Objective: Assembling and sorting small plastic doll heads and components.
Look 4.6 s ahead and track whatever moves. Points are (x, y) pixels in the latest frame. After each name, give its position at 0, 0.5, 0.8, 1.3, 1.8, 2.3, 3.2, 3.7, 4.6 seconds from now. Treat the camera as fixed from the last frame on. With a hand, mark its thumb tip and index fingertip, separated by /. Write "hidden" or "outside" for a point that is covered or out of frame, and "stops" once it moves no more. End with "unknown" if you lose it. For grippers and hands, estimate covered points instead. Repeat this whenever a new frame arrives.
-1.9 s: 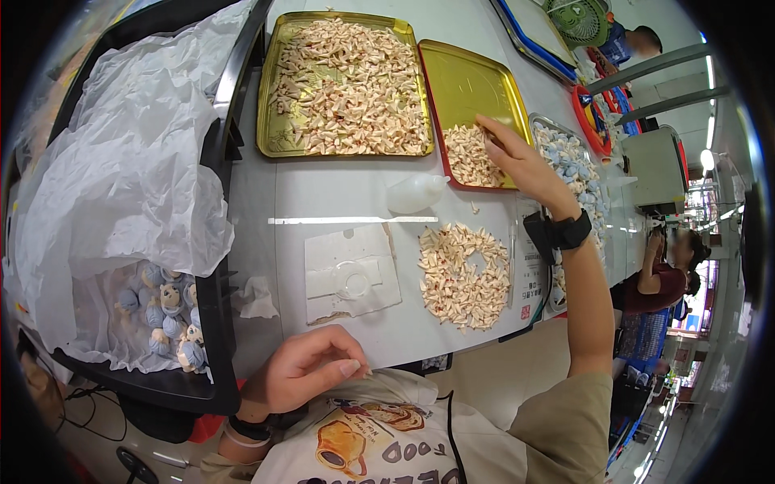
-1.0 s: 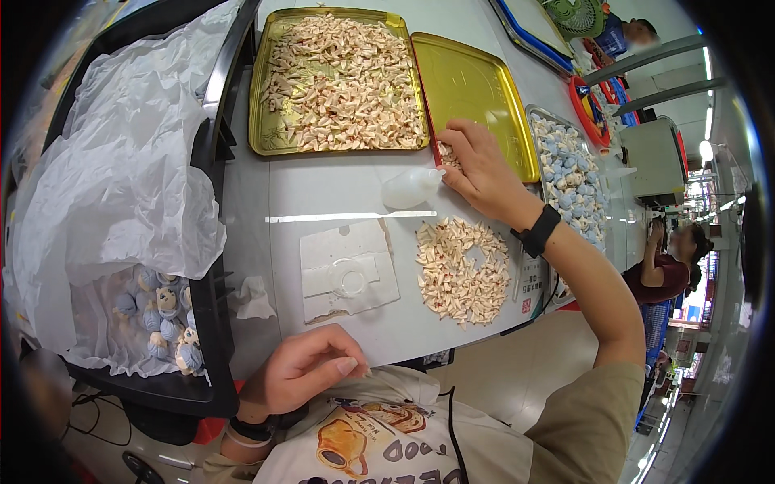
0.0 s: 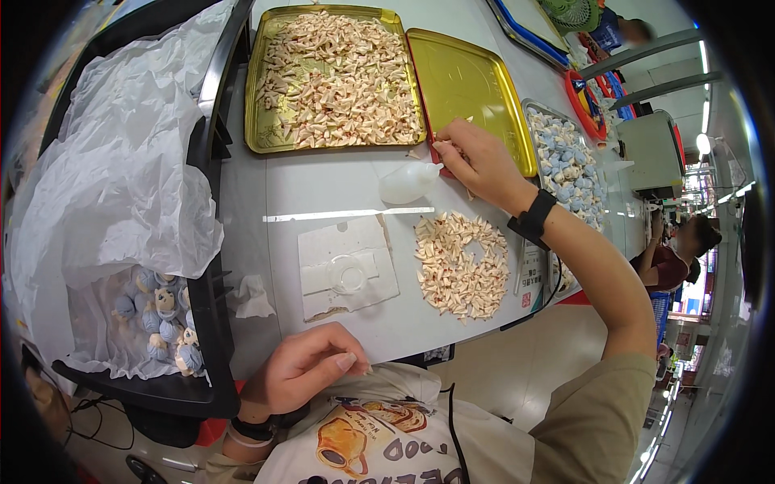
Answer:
handful of small beige doll parts: (453, 146) (455, 144) (463, 130) (519, 132) (571, 238) (572, 245) (559, 241) (547, 238) (526, 221)
thin clear stick: hidden hidden hidden (528, 251) (528, 251) (528, 251) (516, 252) (500, 251) (516, 264)
right hand: (441, 147)/(445, 146) (443, 138)/(445, 137) (449, 128)/(452, 130) (510, 116)/(504, 126) (571, 210)/(563, 218) (574, 226)/(564, 231) (558, 225)/(545, 228) (544, 220)/(533, 225) (519, 217)/(520, 219)

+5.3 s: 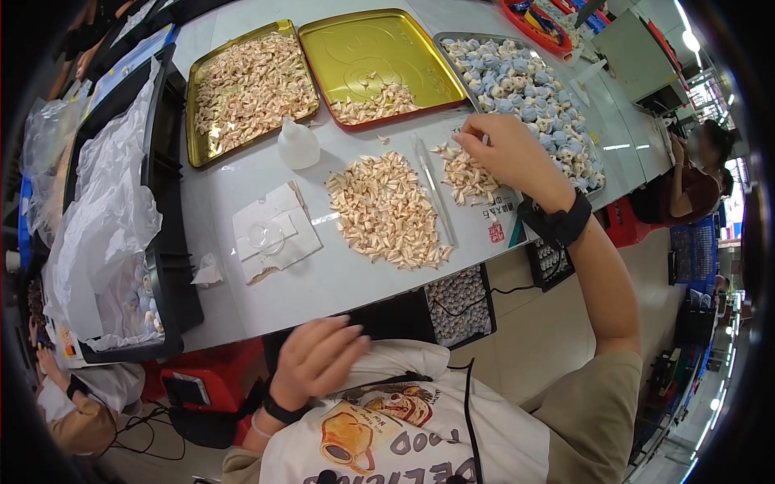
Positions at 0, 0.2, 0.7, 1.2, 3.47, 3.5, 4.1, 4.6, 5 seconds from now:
single small beige doll part: (315, 123) (315, 123) (315, 123) (315, 123) (315, 123) (315, 123) (316, 129) (317, 133) (324, 138)
left hand: (354, 347)/(363, 341) (285, 334)/(294, 328) (280, 315)/(286, 308) (282, 317)/(289, 311) (285, 317)/(291, 311) stops
right hand: (460, 136)/(471, 142) (456, 120)/(465, 134) (486, 136)/(486, 130) (419, 315)/(445, 263) (390, 136)/(382, 126) (375, 133)/(370, 124) (329, 121)/(330, 122) (336, 128)/(336, 125) (341, 128)/(344, 125)

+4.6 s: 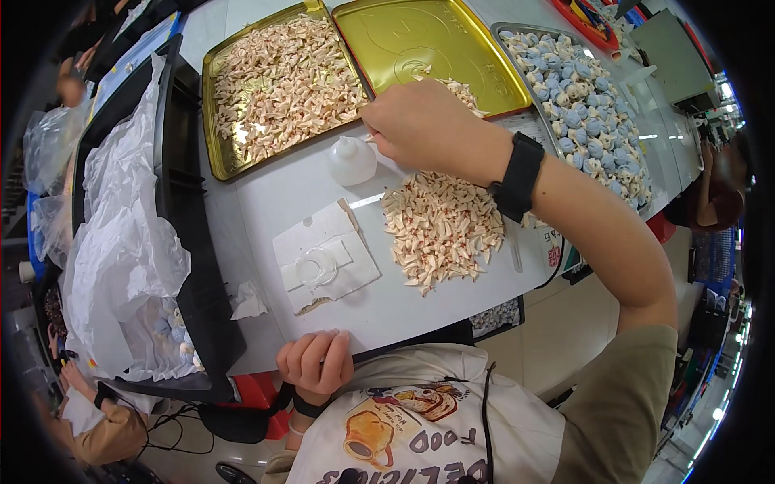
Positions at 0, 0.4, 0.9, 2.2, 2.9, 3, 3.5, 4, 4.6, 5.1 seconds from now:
handful of small beige doll parts: hidden hidden hidden (435, 110) (435, 110) (403, 113) (402, 121) (403, 119) (405, 117) (415, 97)
right hand: (390, 131)/(389, 128) (396, 132)/(398, 128) (396, 132)/(398, 128) (484, 80)/(465, 75) (400, 123)/(412, 94) (390, 134)/(404, 92) (387, 139)/(393, 102) (389, 129)/(401, 115) (396, 109)/(411, 106) (403, 90)/(423, 93)

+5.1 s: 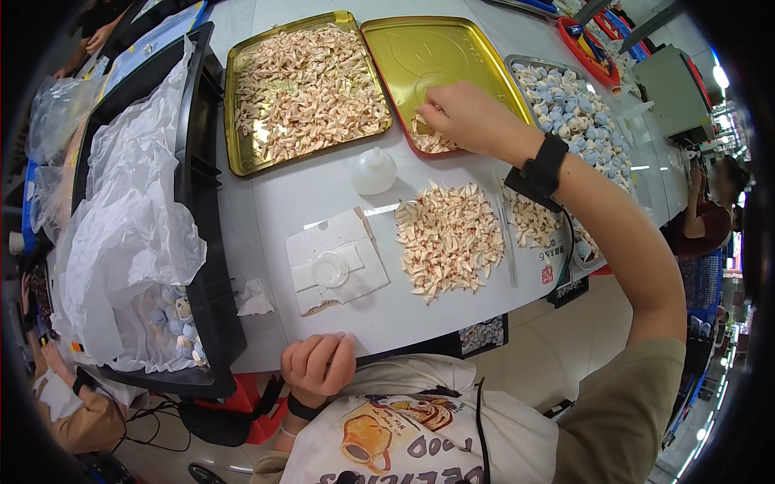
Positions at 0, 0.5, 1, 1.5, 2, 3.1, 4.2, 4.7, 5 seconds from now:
gold tin lid with red rim: (443, 77) (443, 77) (443, 77) (443, 77) (443, 77) (449, 86) (439, 75) (424, 44) (421, 21)
handful of small beige doll parts: (430, 119) (522, 148) (532, 191) (534, 196) hidden hidden hidden hidden hidden
right hand: (420, 111)/(438, 115) (504, 143)/(521, 157) (526, 179)/(534, 185) (539, 178)/(532, 176) (525, 123)/(520, 114) (500, 69)/(507, 63) (495, 51)/(497, 48) (472, 20)/(474, 19) outside

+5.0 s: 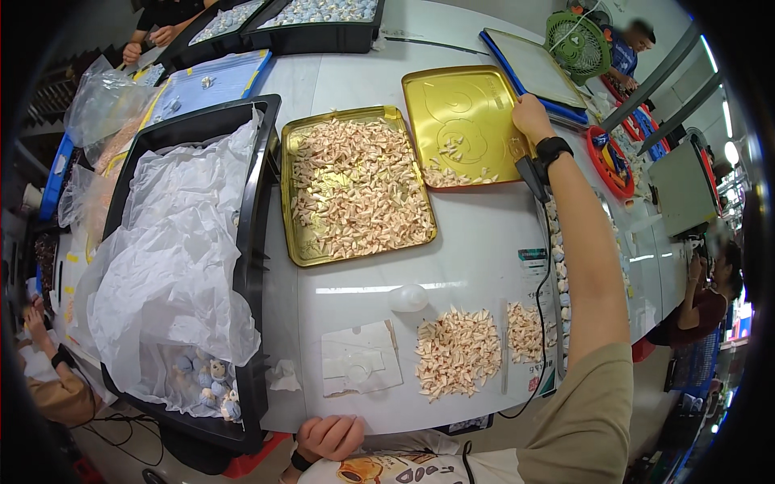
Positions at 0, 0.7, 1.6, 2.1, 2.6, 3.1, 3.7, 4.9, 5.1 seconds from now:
gold tin lid with red rim: (466, 127) (597, 187) (637, 320) (631, 341) (591, 350) (570, 383) (657, 317) (460, 149) (463, 148)
right hand: (516, 106)/(517, 107) (654, 205)/(646, 197) (662, 355)/(683, 340) (642, 386)/(671, 379) (606, 397)/(627, 392) (594, 424)/(614, 414) (683, 366)/(709, 357) (526, 216)/(521, 188) (510, 225)/(507, 192)

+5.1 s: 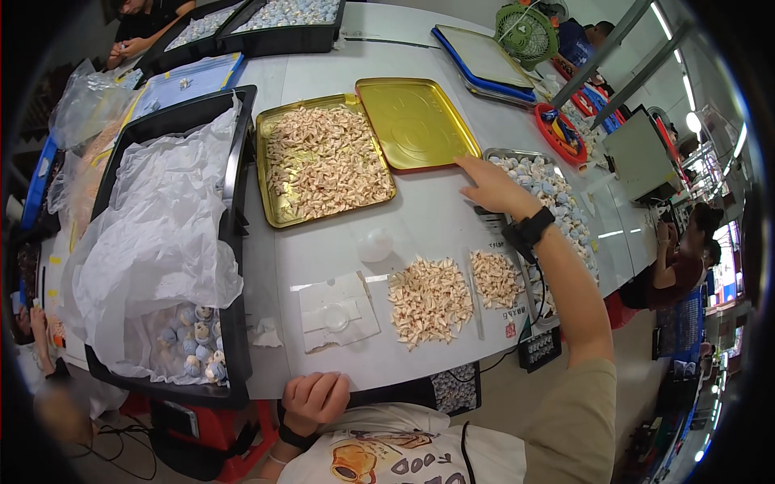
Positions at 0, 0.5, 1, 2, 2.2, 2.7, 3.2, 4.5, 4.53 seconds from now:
blue and cream doll head: hidden hidden hidden (211, 312) (206, 320) (204, 337) (197, 342) hidden hidden
left hand: (336, 384)/(342, 381) (323, 420)/(333, 416) (189, 326)/(185, 303) (217, 325)/(213, 313) (213, 337)/(208, 318) (205, 351)/(205, 327) (204, 353)/(201, 329) (199, 359)/(191, 329) (200, 359)/(194, 331)
right hand: (464, 188)/(459, 160) (473, 199)/(467, 170) (515, 310)/(505, 277) (488, 381)/(483, 365) (485, 383)/(480, 368) (484, 378)/(482, 363) (479, 360)/(475, 353) (512, 276)/(513, 270) (512, 276)/(514, 270)

